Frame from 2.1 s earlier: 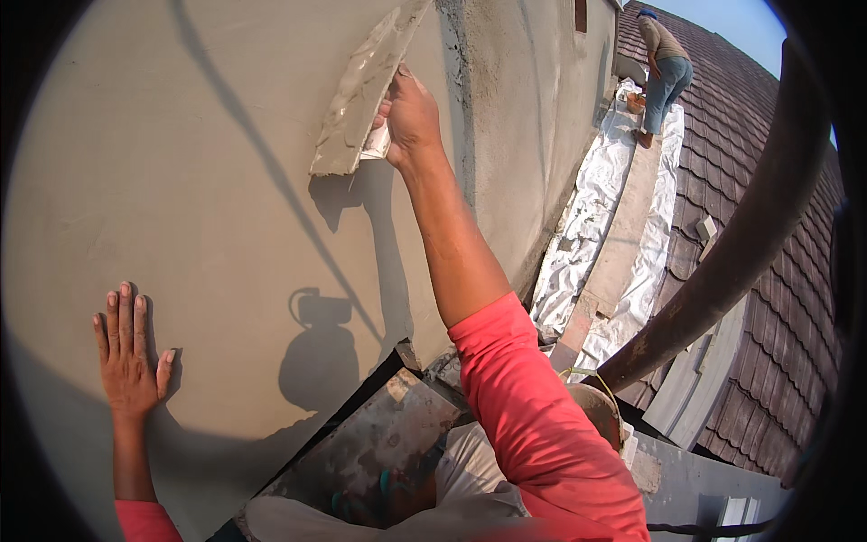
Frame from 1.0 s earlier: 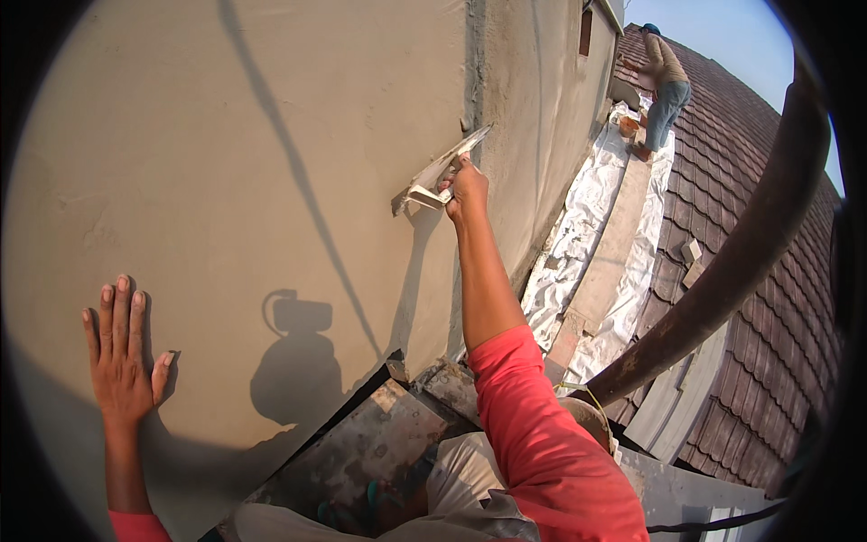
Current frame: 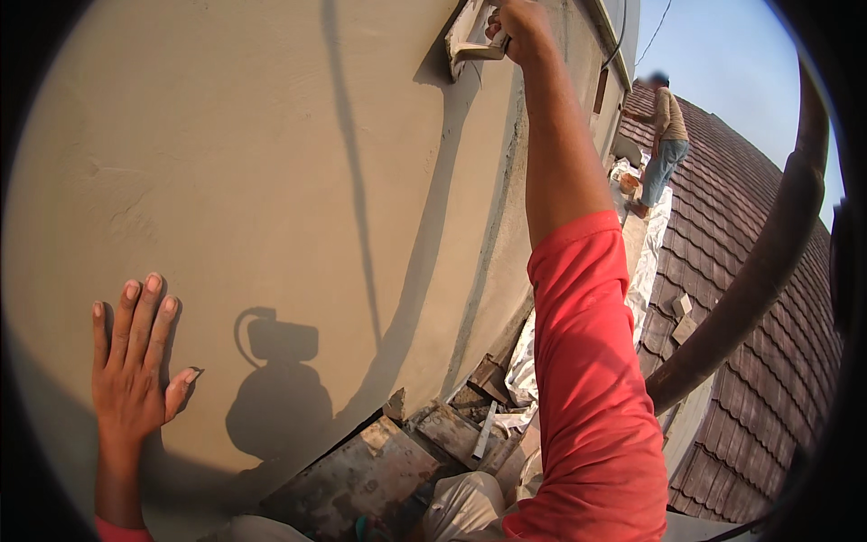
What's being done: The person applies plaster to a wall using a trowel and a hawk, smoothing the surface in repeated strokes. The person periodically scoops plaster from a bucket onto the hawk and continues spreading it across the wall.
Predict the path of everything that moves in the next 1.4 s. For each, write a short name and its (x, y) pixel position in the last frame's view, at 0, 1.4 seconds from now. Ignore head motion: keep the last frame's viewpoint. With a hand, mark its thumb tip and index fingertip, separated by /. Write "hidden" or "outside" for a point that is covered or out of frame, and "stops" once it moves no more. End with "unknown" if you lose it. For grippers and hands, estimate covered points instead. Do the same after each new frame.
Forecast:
rectangular plastering trowel: (470, 27) (503, 60)
right hand: outside/(482, 8) (503, 28)/(501, 44)

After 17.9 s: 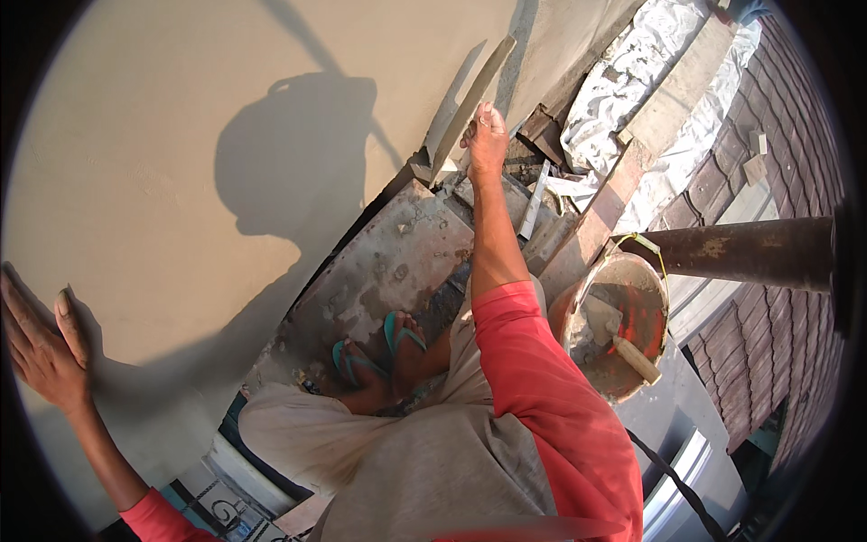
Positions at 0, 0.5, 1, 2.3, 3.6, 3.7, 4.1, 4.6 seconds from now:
rectangular plastering trowel: (470, 108) (442, 106) (411, 152) (426, 11) hidden hidden hidden hidden
right hand: (485, 103)/(470, 112) (453, 104)/(449, 117) (412, 156)/(401, 151) outside/(433, 7) unknown

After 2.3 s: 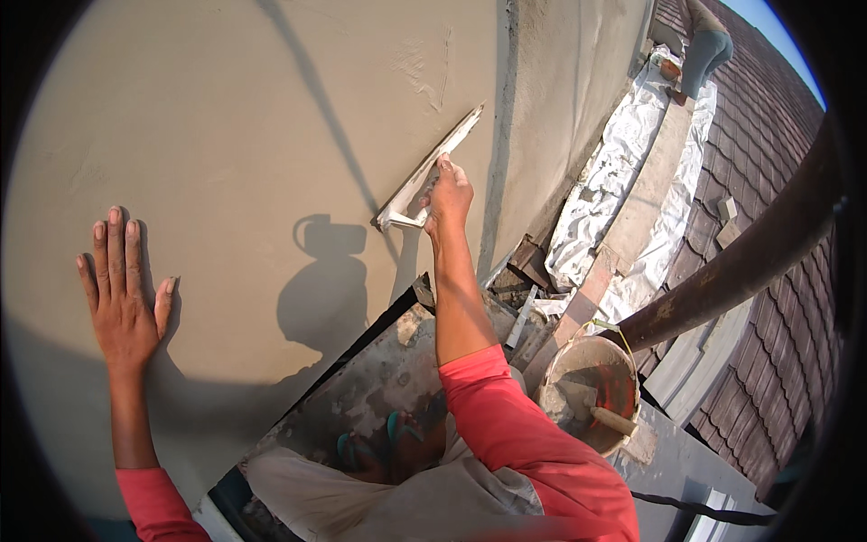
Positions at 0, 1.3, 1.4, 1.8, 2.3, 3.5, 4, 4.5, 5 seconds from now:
rectangular plastering trowel: (429, 168) (175, 93) (213, 135) outside outside outside (82, 242) (365, 72) (183, 264)
left hand: (159, 274)/(130, 221) (87, 340)/(47, 314) (88, 341)/(47, 315) (88, 345)/(45, 325) unknown
right hand: (446, 157)/(434, 164) (203, 103)/(210, 68) (241, 145)/(235, 111) outside outside outside (89, 239)/(100, 197) (367, 45)/(371, 65) (195, 276)/(216, 244)

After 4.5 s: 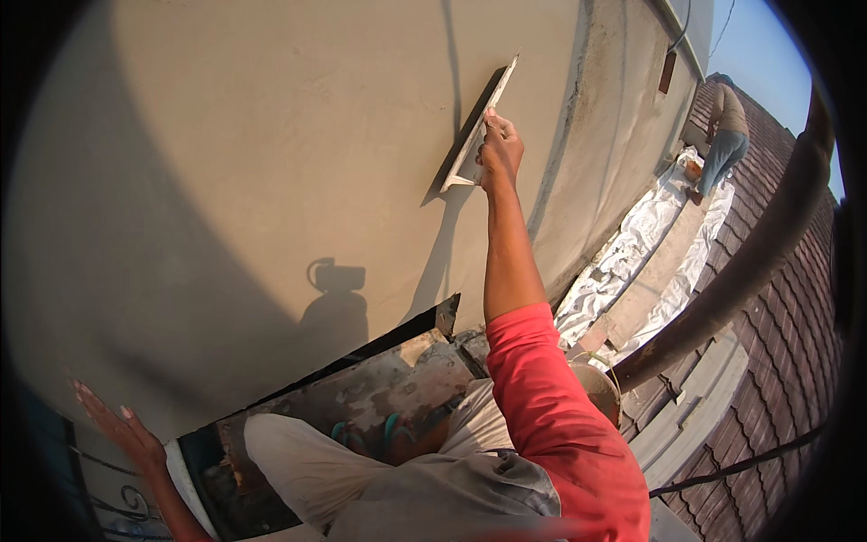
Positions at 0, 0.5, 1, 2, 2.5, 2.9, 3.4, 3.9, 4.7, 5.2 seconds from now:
rectangular plastering trowel: (480, 125) (322, 193) (433, 292) (398, 370) (449, 373) (460, 376) (470, 378) (498, 379) (567, 412) (560, 398)
small wooden-handled scoop trowel: hidden (587, 420) (587, 420) (579, 411) (583, 403) (583, 408) (566, 419) (577, 426) (610, 408) (612, 421)
left hand: (123, 408)/(87, 386) (251, 431)/(230, 419) (311, 434)/(298, 412) (361, 394)/(377, 383) (403, 399)/(418, 390) (413, 400)/(432, 389) (432, 401)/(445, 395) (471, 404)/(479, 395) (537, 427)/(553, 428) (518, 420)/(542, 418)
right hand: (488, 108)/(483, 122) (336, 202)/(349, 193) (451, 286)/(431, 275) (573, 399)/(580, 398) (592, 425)/(592, 420) (587, 414)/(590, 416) (566, 433)/(577, 445) (581, 433)/(581, 447) (581, 445)/(599, 435) (598, 450)/(607, 445)

